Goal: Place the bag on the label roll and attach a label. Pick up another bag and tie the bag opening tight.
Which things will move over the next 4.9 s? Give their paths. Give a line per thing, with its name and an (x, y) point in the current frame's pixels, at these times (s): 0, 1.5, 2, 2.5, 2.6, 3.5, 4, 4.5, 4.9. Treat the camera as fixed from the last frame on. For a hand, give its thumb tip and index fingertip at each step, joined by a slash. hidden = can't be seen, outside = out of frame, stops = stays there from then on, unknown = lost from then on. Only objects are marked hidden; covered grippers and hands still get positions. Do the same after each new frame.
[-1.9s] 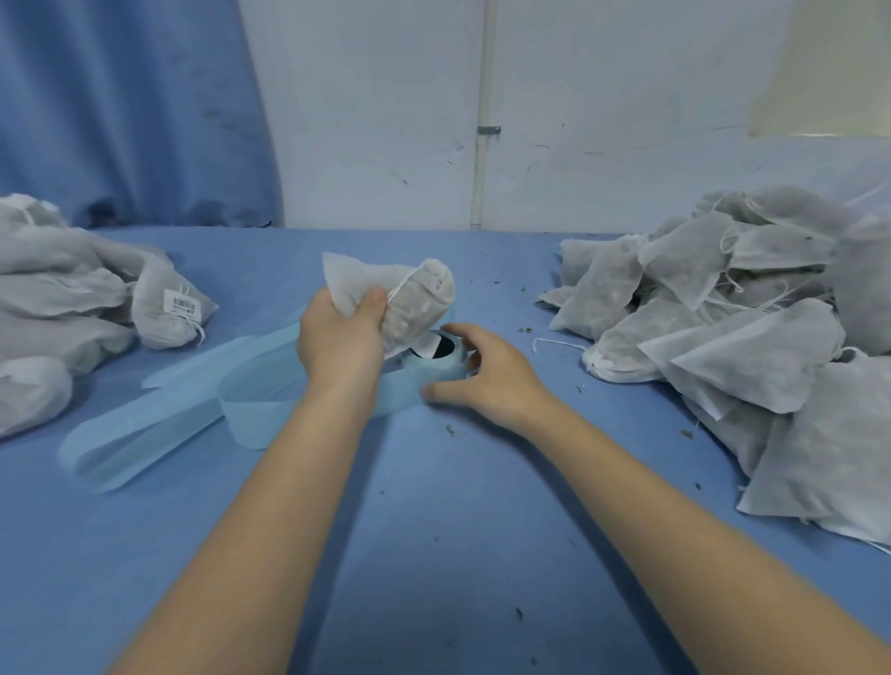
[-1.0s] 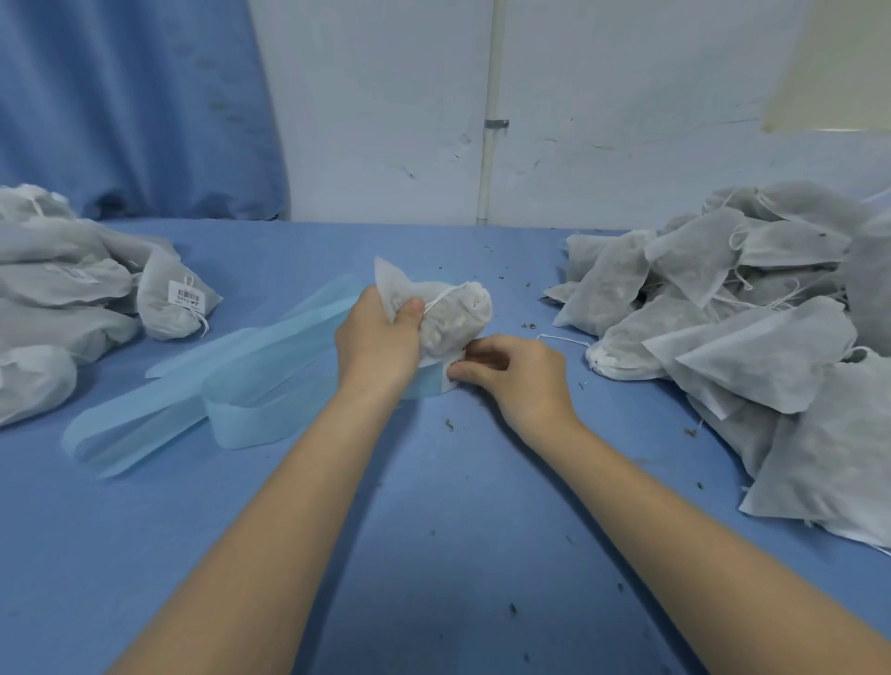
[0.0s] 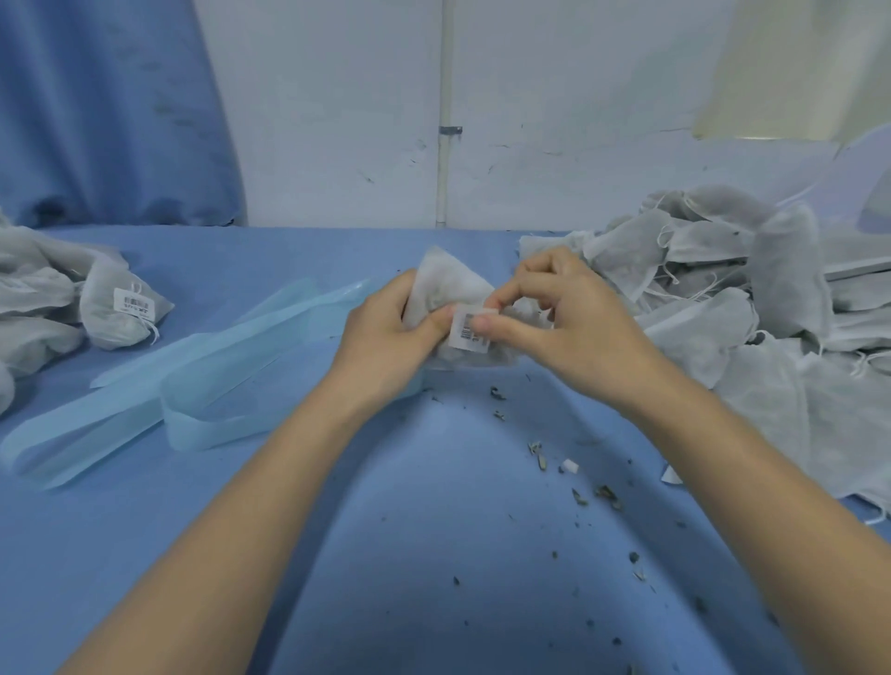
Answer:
white mesh drawstring bag: (466, 309) (270, 165) hidden hidden hidden (122, 285) stops
white mesh drawstring bag: (703, 334) (703, 334) (703, 334) (739, 316) (730, 307) (438, 421) (412, 434) (412, 439) (412, 450)
left hand: (464, 303)/(459, 294) (355, 231)/(393, 251) unknown
right hand: (466, 324)/(476, 317) (364, 241)/(382, 202) (475, 287)/(442, 258) (664, 333)/(644, 308) (663, 335)/(638, 311) (550, 355)/(545, 386) (588, 341)/(607, 407) (551, 395)/(520, 337) (540, 390)/(529, 373)

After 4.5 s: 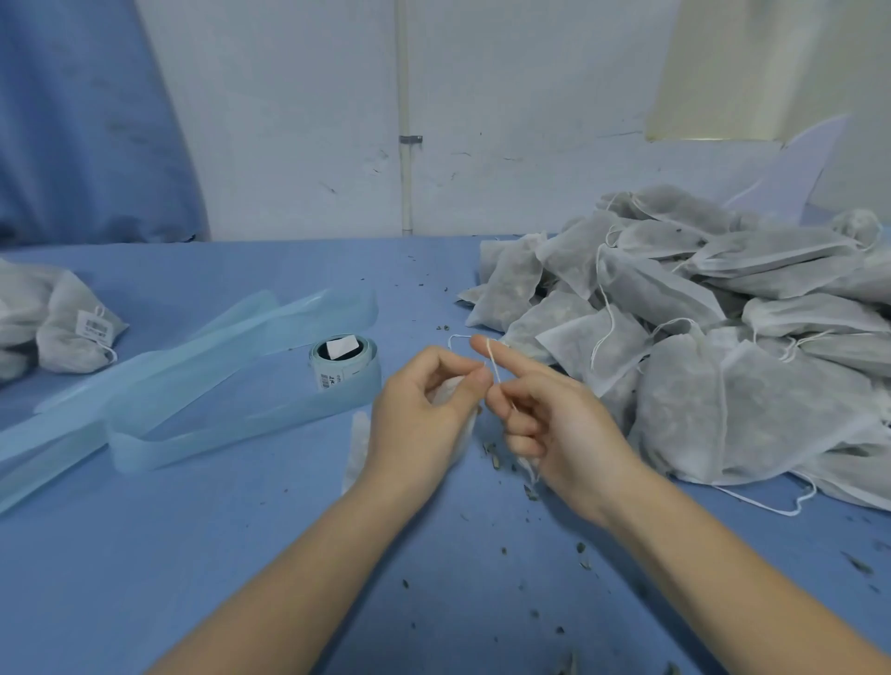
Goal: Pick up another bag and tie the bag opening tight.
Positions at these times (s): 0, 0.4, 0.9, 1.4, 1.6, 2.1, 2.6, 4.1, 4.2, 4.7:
white mesh drawstring bag: (362, 445) (364, 457) (360, 457) (356, 462) (359, 462) (353, 463) (357, 462) (481, 399) (474, 396) (344, 310)
left hand: (487, 369)/(489, 380) (476, 366)/(490, 380) (494, 379)/(522, 398) (482, 387)/(482, 404) (479, 385)/(489, 405) (504, 384)/(502, 385) (487, 368)/(495, 371) (484, 388)/(476, 387) (478, 383)/(470, 386) (337, 292)/(323, 305)
right hand: (499, 394)/(466, 339) (489, 390)/(478, 374) (484, 383)/(487, 398) (494, 405)/(489, 410) (500, 401)/(503, 407) (506, 394)/(511, 397) (492, 372)/(491, 382) (498, 382)/(500, 390) (497, 390)/(495, 382) (414, 334)/(417, 332)

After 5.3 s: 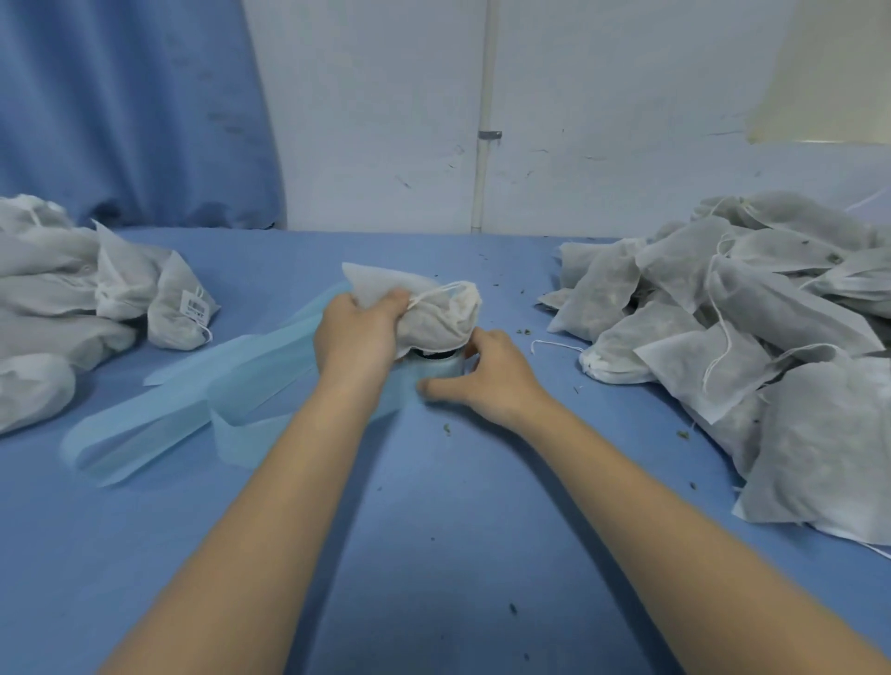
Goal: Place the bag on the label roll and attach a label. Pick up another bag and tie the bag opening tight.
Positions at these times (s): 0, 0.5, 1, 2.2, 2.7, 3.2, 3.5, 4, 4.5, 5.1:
white mesh drawstring bag: (420, 309) (425, 311) (432, 313) (521, 317) (533, 331) (401, 223) (236, 254) stops
white mesh drawstring bag: (706, 367) (706, 367) (706, 367) (706, 367) (706, 367) (706, 367) (706, 367) (690, 320) (744, 348) (560, 396)
left hand: (399, 287)/(387, 299) (398, 288)/(388, 308) (404, 292)/(390, 315) (541, 312)/(535, 300) (575, 374)/(544, 316) (434, 243)/(421, 252) unknown
right hand: (418, 386)/(441, 353) (411, 398)/(449, 349) (458, 379)/(467, 373) (548, 311)/(572, 307) (570, 293)/(606, 273) (434, 233)/(458, 222) (411, 247)/(377, 261) (667, 338)/(648, 326) (694, 365)/(665, 342) (626, 370)/(611, 340)

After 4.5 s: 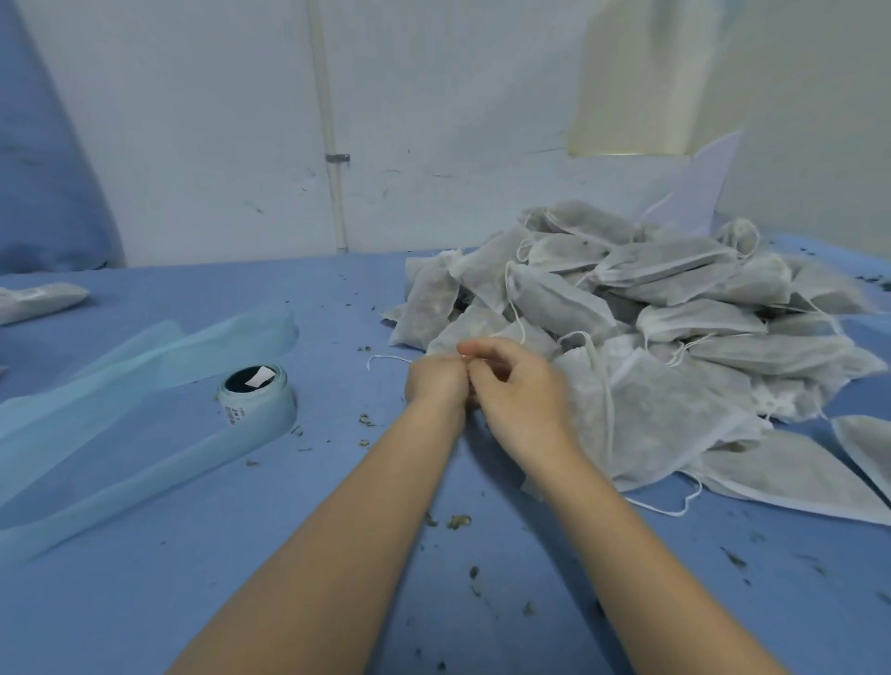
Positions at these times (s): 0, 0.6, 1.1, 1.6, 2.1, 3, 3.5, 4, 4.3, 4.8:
white mesh drawstring bag: (522, 341) (344, 414) (318, 436) (272, 490) (252, 488) (252, 500) (246, 492) (239, 505) stops
left hand: (469, 373)/(468, 375) (281, 378)/(289, 390) (244, 398)/(247, 380) (439, 409)/(431, 378) (396, 383)/(400, 407) (383, 388)/(403, 402) (391, 395)/(406, 421) (384, 399)/(386, 412) (375, 396)/(384, 415) (386, 400)/(388, 396)
right hand: (479, 363)/(454, 345) (412, 377)/(408, 349) (405, 390)/(434, 434) (419, 368)/(423, 384) (441, 378)/(429, 387) (395, 413)/(394, 402) (394, 410)/(389, 422) (399, 414)/(393, 416) (397, 417)/(417, 414) (400, 405)/(393, 410)

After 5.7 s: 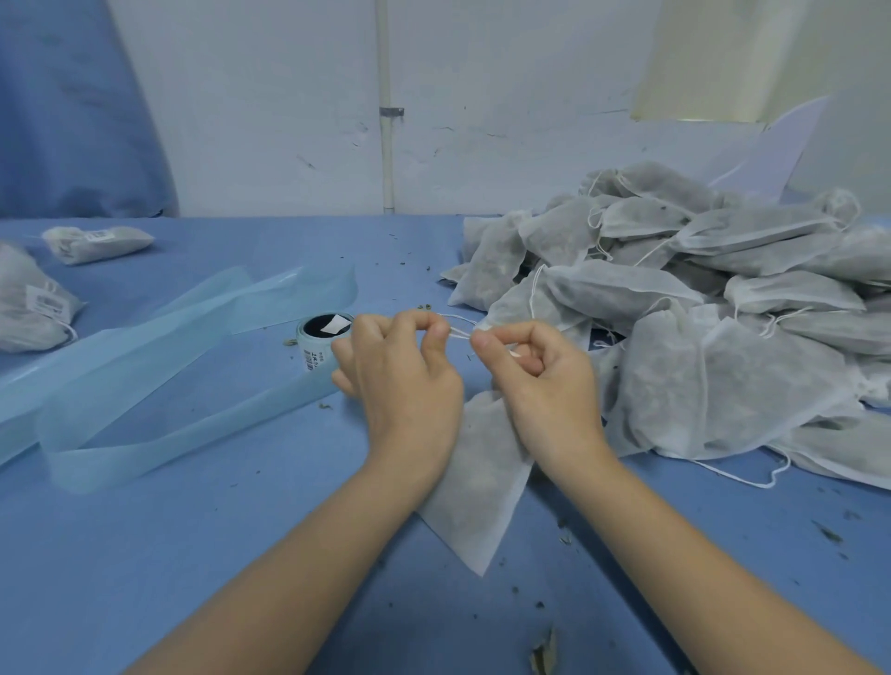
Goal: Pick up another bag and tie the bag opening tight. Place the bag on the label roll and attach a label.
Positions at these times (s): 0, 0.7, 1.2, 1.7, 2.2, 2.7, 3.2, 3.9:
white mesh drawstring bag: (476, 480) (507, 372) (472, 358) (347, 288) (288, 291) (296, 291) (301, 293) (308, 278)
label roll with blue backing strip: (324, 341) (324, 341) (324, 341) (323, 341) (321, 340) (329, 349) (335, 358) (339, 345)
left hand: (432, 316)/(443, 319) (501, 363)/(508, 370) (488, 335)/(475, 340) (336, 261)/(324, 300) (272, 266)/(261, 287) (288, 265)/(267, 289) (286, 266)/(265, 290) (314, 253)/(285, 289)
right hand: (471, 333)/(478, 347) (559, 291)/(566, 291) (474, 352)/(480, 351) (436, 311)/(424, 296) (322, 366)/(335, 328) (289, 367)/(348, 311) (346, 362)/(359, 343) (337, 370)/(345, 362)

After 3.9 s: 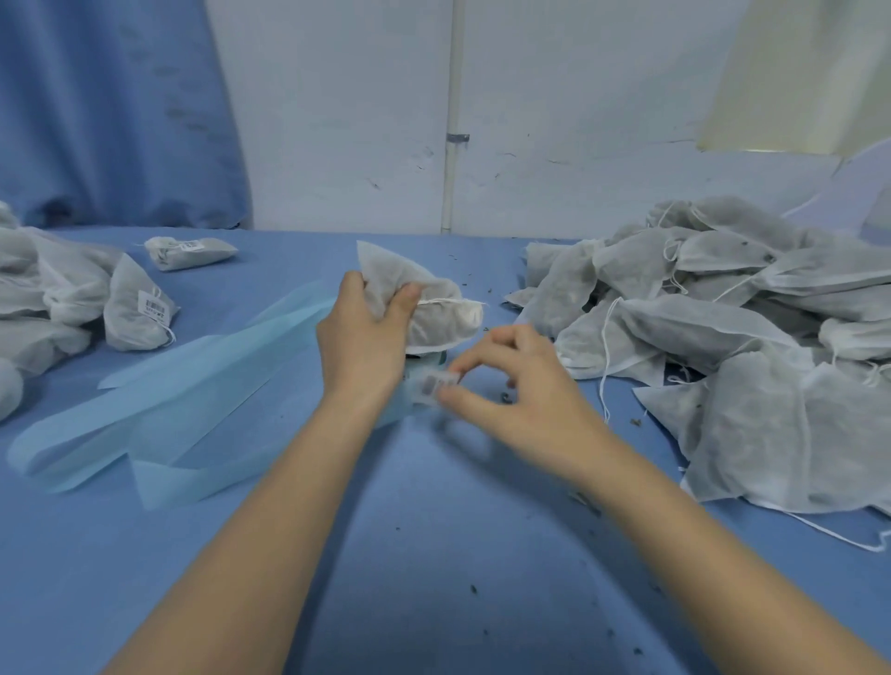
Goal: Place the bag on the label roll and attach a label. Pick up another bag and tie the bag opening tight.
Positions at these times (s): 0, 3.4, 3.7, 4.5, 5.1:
white mesh drawstring bag: (420, 305) (211, 255) stops
white mesh drawstring bag: (700, 331) (610, 320) (605, 340) (435, 421) (440, 440)
right hand: (430, 392)/(438, 384) (630, 326)/(640, 314) (668, 344)/(643, 309) (641, 330)/(656, 369) (591, 376)/(564, 332)

